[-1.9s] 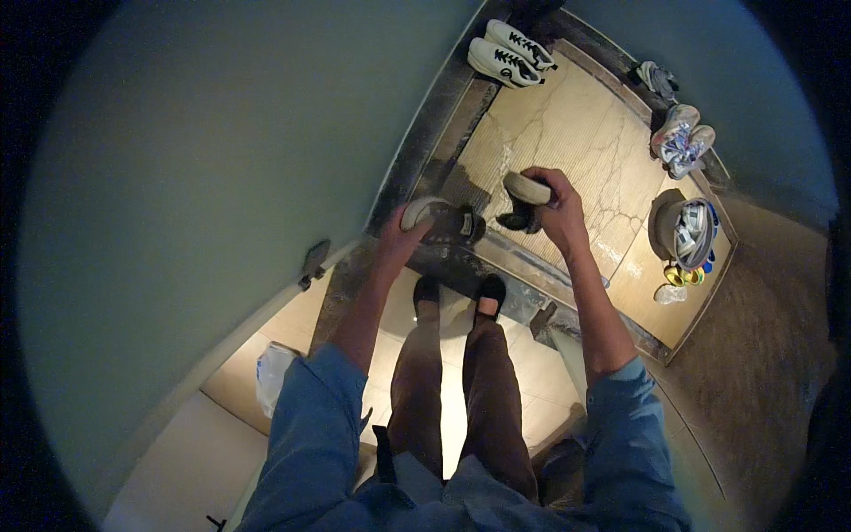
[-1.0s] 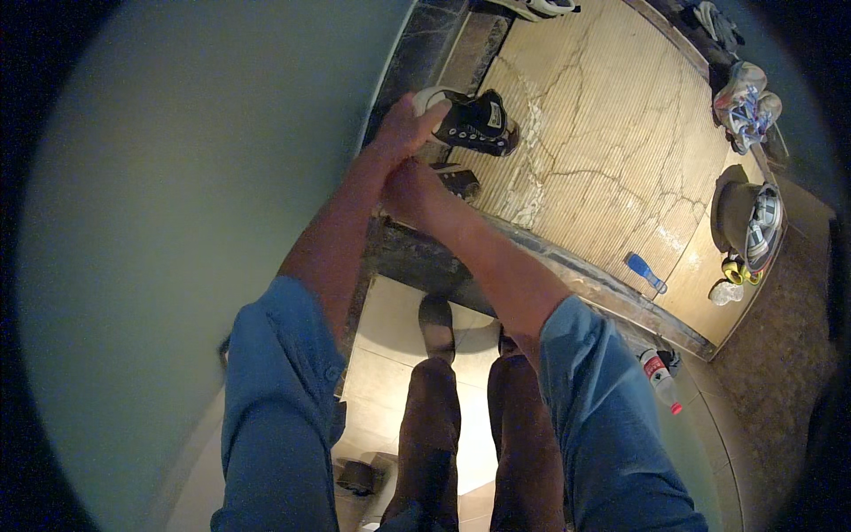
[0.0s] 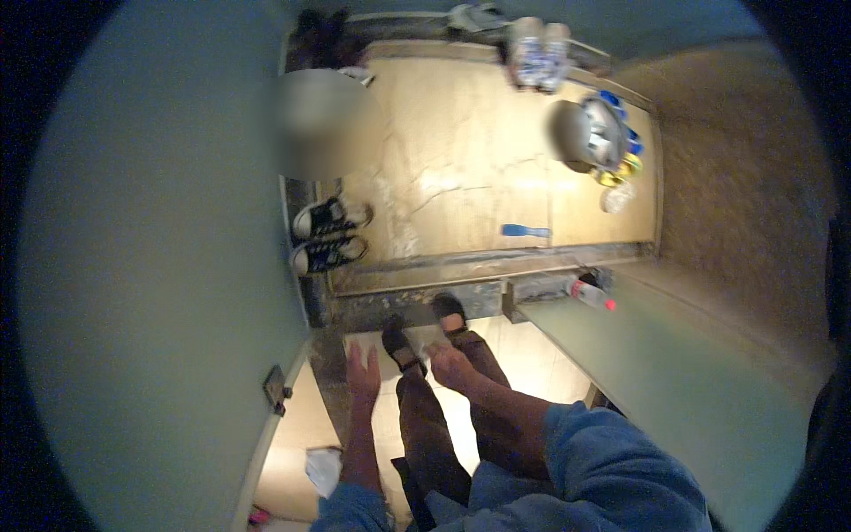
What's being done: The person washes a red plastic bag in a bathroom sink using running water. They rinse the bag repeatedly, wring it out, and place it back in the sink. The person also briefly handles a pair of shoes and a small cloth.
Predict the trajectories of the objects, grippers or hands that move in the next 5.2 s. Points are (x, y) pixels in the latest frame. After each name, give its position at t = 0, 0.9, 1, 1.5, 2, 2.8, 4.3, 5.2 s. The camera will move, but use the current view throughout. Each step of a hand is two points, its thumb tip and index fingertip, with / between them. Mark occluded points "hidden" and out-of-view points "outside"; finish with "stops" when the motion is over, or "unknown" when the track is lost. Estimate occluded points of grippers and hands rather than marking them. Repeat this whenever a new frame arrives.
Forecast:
red slipper with dark sole: hidden hidden hidden hidden hidden (709, 458) (711, 486) (670, 508)
red slipper with dark sole: hidden (672, 514) (672, 514) (672, 514) (672, 514) (660, 492) (686, 490) (707, 521)
left hand: (372, 352)/(354, 340) (522, 447)/(524, 431) (552, 459)/(555, 444) (608, 497)/(605, 493) (657, 471)/(669, 457) (699, 465)/(708, 457) (715, 495)/(718, 478) outside/(660, 515)
right hand: (435, 364)/(429, 353) (525, 457)/(526, 444) (547, 469)/(548, 457) (606, 510)/(609, 502) (659, 511)/(676, 514) (655, 500)/(649, 500) (678, 485)/(684, 477) (700, 527)/(716, 510)

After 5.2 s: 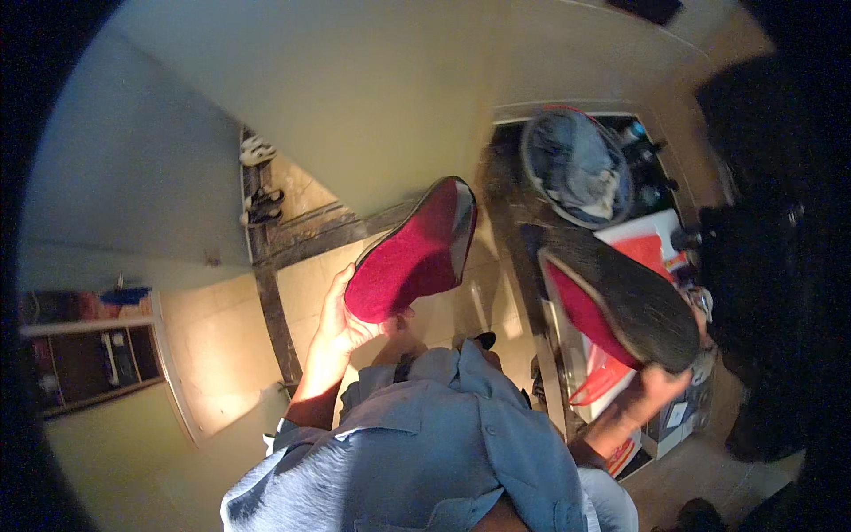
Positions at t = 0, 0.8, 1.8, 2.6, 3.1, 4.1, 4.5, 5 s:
red slipper with dark sole: (412, 253) (260, 275) (226, 224) (250, 185) (261, 182) stops
red slipper with dark sole: (618, 301) (272, 210) (231, 167) (254, 152) (254, 165) (254, 174) stops
left hand: (347, 262)/(399, 268) (238, 298)/(258, 296) (211, 232)/(222, 237) (241, 180)/(249, 187) (251, 174)/(259, 182) (259, 206)/(257, 208) (266, 225)/(271, 225) (261, 201)/(267, 199)
right hand: (652, 352)/(691, 310) (286, 218)/(280, 171) (228, 173)/(243, 143) (252, 157)/(259, 136) (254, 170)/(251, 155) (302, 221)/(308, 217) (287, 227)/(291, 225) (275, 220)/(282, 217)

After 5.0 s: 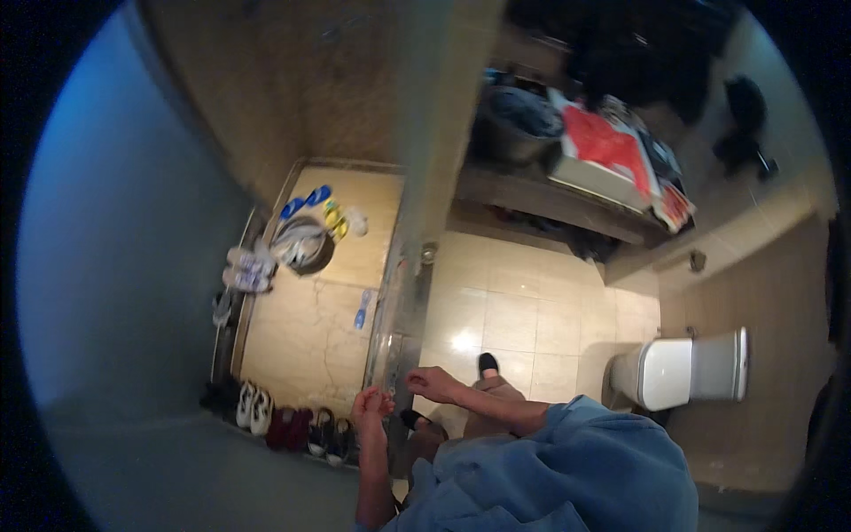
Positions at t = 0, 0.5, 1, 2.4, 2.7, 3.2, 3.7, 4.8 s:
red plastic bag: (605, 146) (605, 146) (604, 143) (608, 149) (625, 136) (594, 163) (593, 149) (603, 125)
white plastic bag with red and yellow print: (675, 207) (675, 207) (675, 207) (666, 204) (662, 217) (677, 175) (614, 135) (647, 100)
left hand: (378, 393)/(377, 388) (551, 295)/(533, 274) (549, 226)/(541, 217) (600, 181)/(592, 163) (613, 165)/(611, 128) (588, 185)/(580, 172) (578, 147)/(569, 138) (608, 117)/(596, 109)
right hand: (409, 387)/(407, 380) (578, 251)/(596, 228) (613, 188)/(627, 180) (664, 222)/(671, 206) (660, 231)/(668, 215) (687, 187)/(688, 185) (600, 168)/(596, 168) (627, 119)/(625, 112)

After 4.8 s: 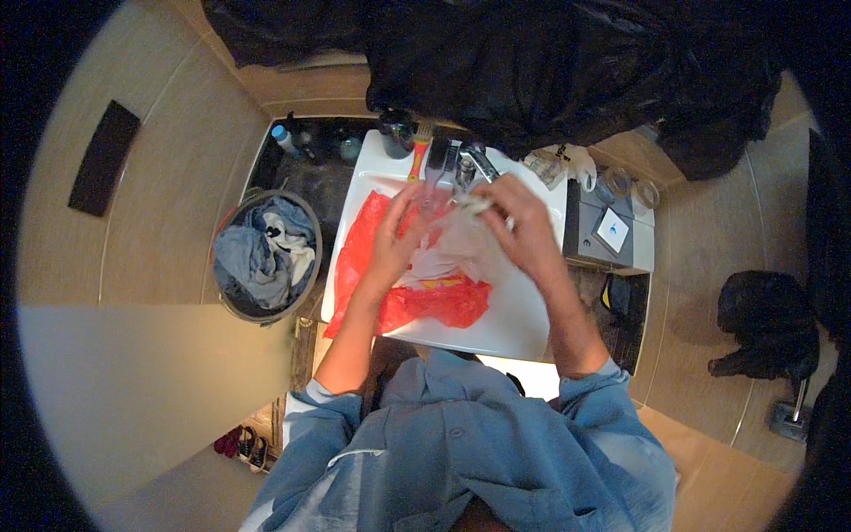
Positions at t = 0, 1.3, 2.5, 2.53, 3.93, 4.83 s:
bunch of white shoelaces: (475, 203) (441, 230) (446, 222) (447, 222) (438, 224) (467, 223)
left hand: (429, 218)/(420, 187) (438, 199)/(441, 200) (453, 206)/(451, 193) (455, 210)/(454, 198) (439, 204)/(455, 201) (456, 214)/(472, 212)
right hand: (484, 213)/(481, 194) (495, 169)/(486, 179) (465, 224)/(465, 216) (465, 226)/(464, 219) (439, 214)/(438, 206) (468, 194)/(463, 197)

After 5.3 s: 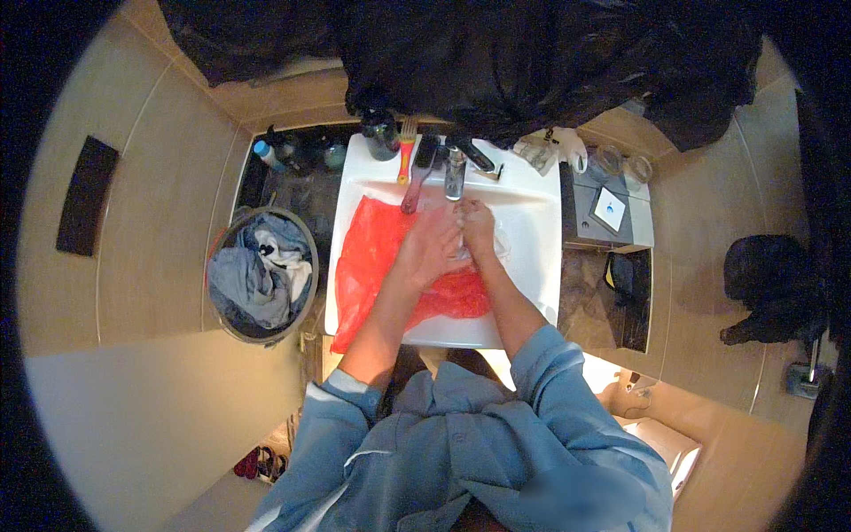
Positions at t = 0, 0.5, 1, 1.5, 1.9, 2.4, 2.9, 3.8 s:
bunch of white shoelaces: (460, 219) (420, 243) (421, 235) (412, 231) hidden hidden hidden hidden
left hand: (423, 208)/(454, 211) (430, 212)/(449, 208) (419, 200)/(436, 198) (426, 192)/(434, 192) (441, 200)/(455, 201) (433, 198)/(451, 195) (426, 213)/(436, 210) (413, 190)/(432, 191)
right hand: (457, 206)/(455, 208) (433, 227)/(443, 216) (420, 233)/(427, 214) (412, 227)/(416, 209) (437, 210)/(438, 215) (434, 211)/(438, 208) (426, 223)/(428, 208) (430, 216)/(427, 207)

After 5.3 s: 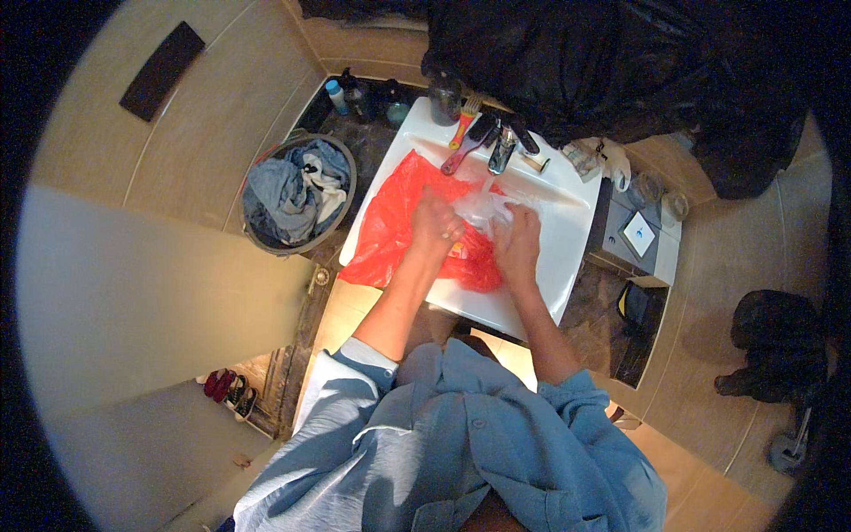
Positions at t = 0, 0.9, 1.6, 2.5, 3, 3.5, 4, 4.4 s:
red plastic bag: (408, 233) (441, 236) stops
white plastic bag with red and yellow print: (481, 214) (494, 210) (499, 209) stops
bunch of white shoelaces: (445, 233) (406, 245) (400, 215) (409, 232) (293, 301) (361, 294) (473, 318) (531, 331)
left hand: (423, 187)/(432, 212) (384, 199)/(390, 229) (350, 187)/(398, 190) (401, 222)/(405, 229) (281, 301)/(284, 283) (363, 300)/(368, 275) (479, 303)/(480, 299) (521, 327)/(525, 312)
right hand: (492, 225)/(505, 202) (440, 229)/(443, 204) (455, 219)/(457, 206) (422, 234)/(425, 220) (308, 295)/(303, 282) (379, 296)/(379, 282) (585, 284)/(595, 275) (611, 307)/(618, 291)

